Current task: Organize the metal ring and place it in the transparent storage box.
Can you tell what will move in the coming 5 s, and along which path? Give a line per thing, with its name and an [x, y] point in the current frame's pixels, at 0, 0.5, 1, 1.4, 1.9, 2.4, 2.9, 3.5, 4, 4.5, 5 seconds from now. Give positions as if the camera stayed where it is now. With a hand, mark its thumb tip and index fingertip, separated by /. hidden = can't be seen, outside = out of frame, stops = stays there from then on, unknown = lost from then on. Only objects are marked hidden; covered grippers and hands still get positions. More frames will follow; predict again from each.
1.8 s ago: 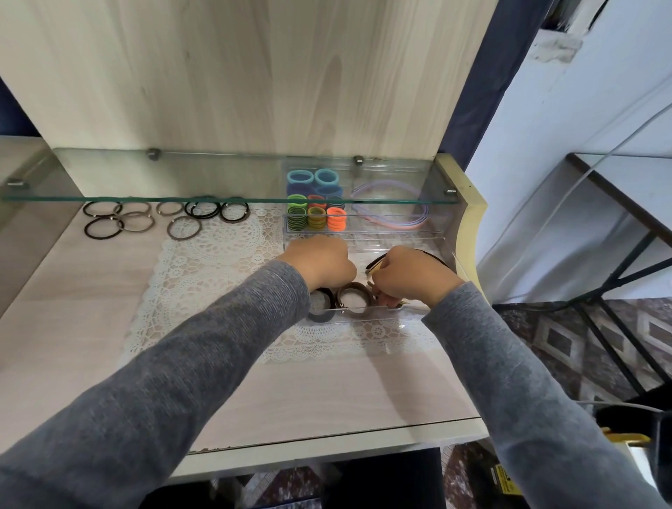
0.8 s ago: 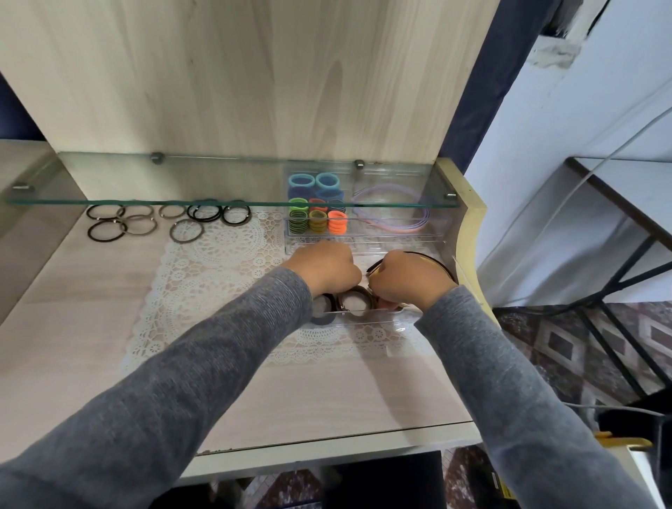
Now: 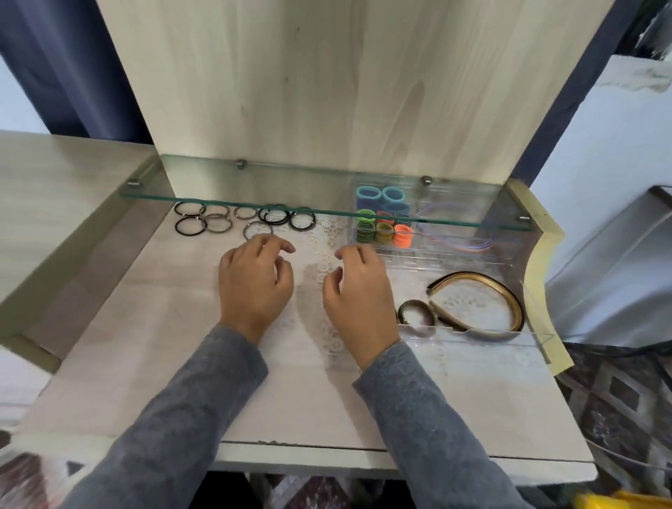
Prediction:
dark ring with gold bead: [190, 226] [190, 226] [190, 226] [194, 249] [197, 256] [222, 253] [248, 264] stops
dark ring with gold bead: [302, 219] [302, 219] [302, 219] [295, 231] [294, 239] [298, 240] [302, 245] [298, 238] [281, 231] [247, 260] [247, 261]
light brown ring: hidden hidden hidden [270, 221] [270, 231] [275, 233] stops
left hand: [277, 262]/[289, 253] [215, 261]/[212, 244] [210, 253]/[197, 232] [204, 257]/[200, 261] [207, 258]/[204, 255] [224, 262]/[221, 259] [248, 274]/[249, 270] [240, 264]/[240, 262] [220, 259]/[223, 257] [222, 259]/[225, 255] [194, 254]/[201, 242]
right hand: [340, 269]/[337, 258] [280, 279]/[289, 268] [274, 252]/[294, 221] [279, 253]/[284, 236] [300, 237]/[304, 237] [305, 237]/[310, 234] [309, 237]/[314, 234] [306, 232]/[306, 233] [287, 240]/[283, 234] [254, 266]/[249, 256] [250, 266]/[248, 257]

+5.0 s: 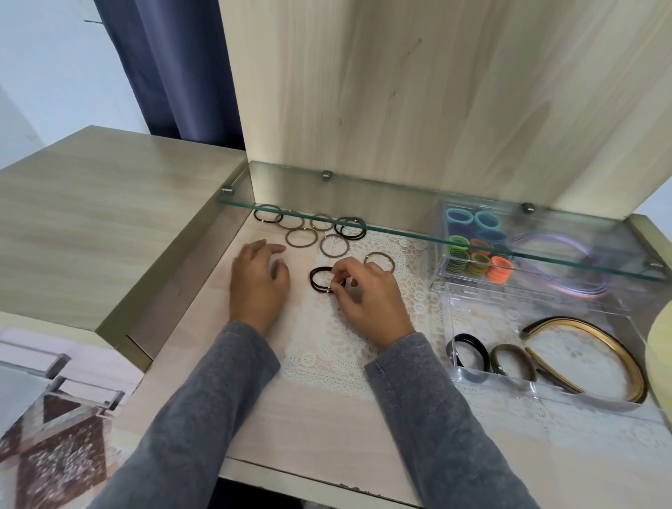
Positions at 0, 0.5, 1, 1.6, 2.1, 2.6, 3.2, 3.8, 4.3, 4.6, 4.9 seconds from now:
dark ring with gold bead: [268, 214] [268, 214] [271, 225] [286, 247] [285, 249] [293, 253] [312, 261] [324, 266] [328, 273] stops
dark ring with gold bead: [351, 227] [351, 227] [360, 234] [367, 244] [362, 245] [327, 268] [326, 276] [329, 277] hidden hidden hidden
dark ring with gold bead: [350, 230] [350, 230] [359, 236] [367, 246] [368, 245] [368, 245] [368, 245] [368, 245] [370, 255] stops
left hand: [275, 265]/[282, 252] [279, 245]/[264, 225] [275, 249]/[274, 234] [279, 264]/[285, 255] [275, 260]/[275, 261] [280, 261]/[280, 259] [297, 268]/[297, 267] [307, 275]/[308, 271] [310, 279]/[312, 277] stops
right hand: [333, 285]/[333, 276] [366, 252]/[369, 233] [371, 249]/[368, 240] [363, 250]/[368, 247] [368, 255]/[367, 250] [338, 275]/[336, 273] [336, 283]/[335, 281] [369, 268]/[365, 252] [367, 263]/[372, 262] [371, 268]/[372, 264] [369, 268]/[371, 264]

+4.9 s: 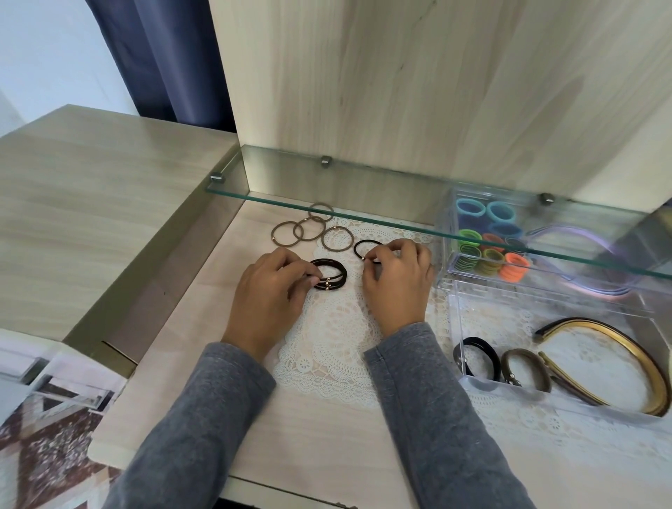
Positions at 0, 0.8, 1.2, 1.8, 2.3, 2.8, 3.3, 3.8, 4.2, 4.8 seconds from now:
dark ring with gold bead: [369, 251] [329, 258] [325, 267] hidden hidden hidden hidden hidden hidden hidden
stack of dark rings: hidden [324, 275] [324, 275] [326, 275] [327, 278] [334, 285] [362, 260] [351, 266] stops
left hand: [311, 278]/[315, 274] [289, 269]/[280, 243] [290, 267]/[279, 240] [290, 266]/[283, 240] [290, 267]/[288, 239] [289, 278]/[300, 255] [330, 261]/[340, 255] [322, 255]/[358, 258] [313, 250]/[364, 253] [320, 248]/[358, 243]
right hand: [372, 262]/[373, 258] [340, 267]/[337, 266] [335, 273]/[332, 271] [342, 283]/[331, 265] [341, 288]/[335, 279] [345, 299]/[346, 292] [366, 274]/[368, 268] [353, 278]/[354, 271] [354, 281]/[359, 283] [352, 281]/[359, 278]

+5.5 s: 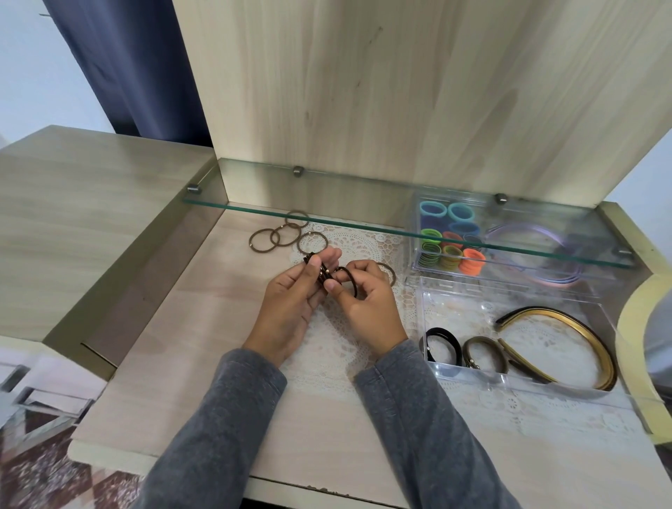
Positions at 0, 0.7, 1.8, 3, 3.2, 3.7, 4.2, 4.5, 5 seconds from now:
left hand: [318, 260]/[335, 251] [307, 256]/[326, 250] [319, 262]/[335, 257] [309, 259]/[327, 250] [306, 256]/[327, 250] [290, 251]/[334, 255] [292, 254]/[342, 268] [287, 253]/[339, 265] [289, 255]/[338, 263]
right hand: [323, 281]/[326, 278] [320, 277]/[321, 270] [362, 265]/[341, 268] [339, 279]/[331, 269] [338, 282]/[332, 277] [335, 286]/[329, 275] [320, 293]/[324, 288] [311, 292]/[319, 286] [322, 282]/[320, 283]

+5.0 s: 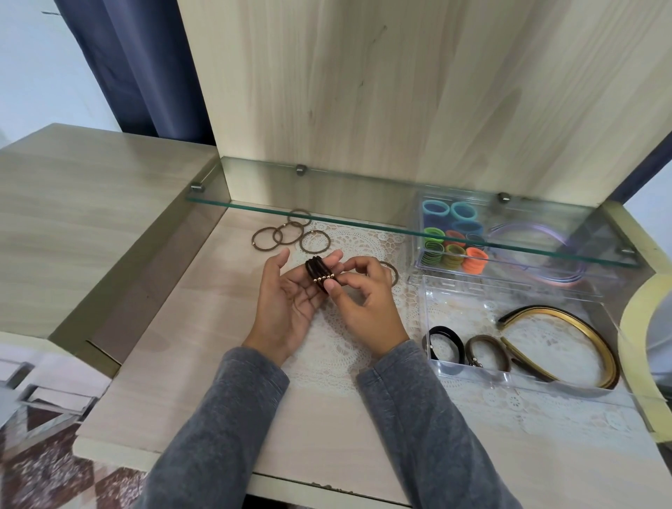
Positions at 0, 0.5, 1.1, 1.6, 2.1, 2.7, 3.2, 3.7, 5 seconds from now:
stack of dark rings: [320, 273] [320, 274] [312, 275] [384, 288] [446, 301] [449, 301] [445, 307] [447, 308] [450, 312]
left hand: [292, 253]/[341, 262] [289, 253]/[342, 263] [277, 244]/[328, 250] [379, 271]/[363, 280] [444, 287]/[428, 291] [443, 286]/[436, 287] [431, 292]/[421, 280] [429, 282]/[436, 278] [434, 290]/[435, 291]
right hand: [325, 281]/[323, 281] [323, 286]/[321, 280] [314, 295]/[316, 281] [388, 306]/[385, 292] [465, 333]/[461, 317] [465, 335]/[460, 323] [464, 331]/[454, 321] [462, 319]/[447, 309] [476, 307]/[461, 304]

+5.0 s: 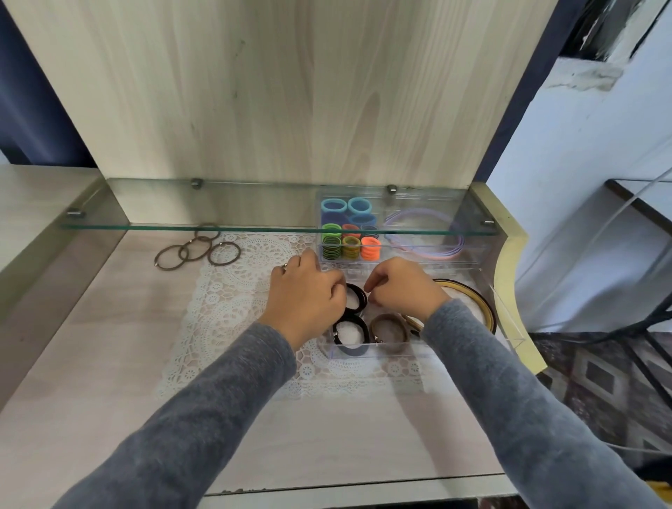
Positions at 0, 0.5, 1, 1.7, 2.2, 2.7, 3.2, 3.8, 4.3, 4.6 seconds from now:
light brown ring: [290, 274] [290, 274] [290, 274] [290, 274] [290, 274] [290, 274] [290, 274] [290, 274] [290, 274] [272, 281]
light brown ring: [224, 253] [224, 253] [224, 253] [224, 253] [224, 253] [224, 253] [224, 253] [224, 253] [224, 256] [225, 283]
left hand: [335, 281]/[340, 281] [333, 281]/[339, 284] [339, 283]/[343, 283] [317, 281]/[336, 280] [324, 288]/[338, 289] [322, 289]/[337, 283] [315, 289]/[330, 268] [231, 289]/[229, 260] [221, 295]/[224, 267] [208, 295]/[212, 290]
right hand: [378, 290]/[365, 289] [378, 289]/[363, 290] [371, 285]/[358, 291] [384, 286]/[364, 292] [378, 285]/[365, 294] [380, 286]/[367, 295] [380, 285]/[365, 290] [289, 284]/[278, 264] [261, 301]/[263, 299] [262, 299]/[263, 294]

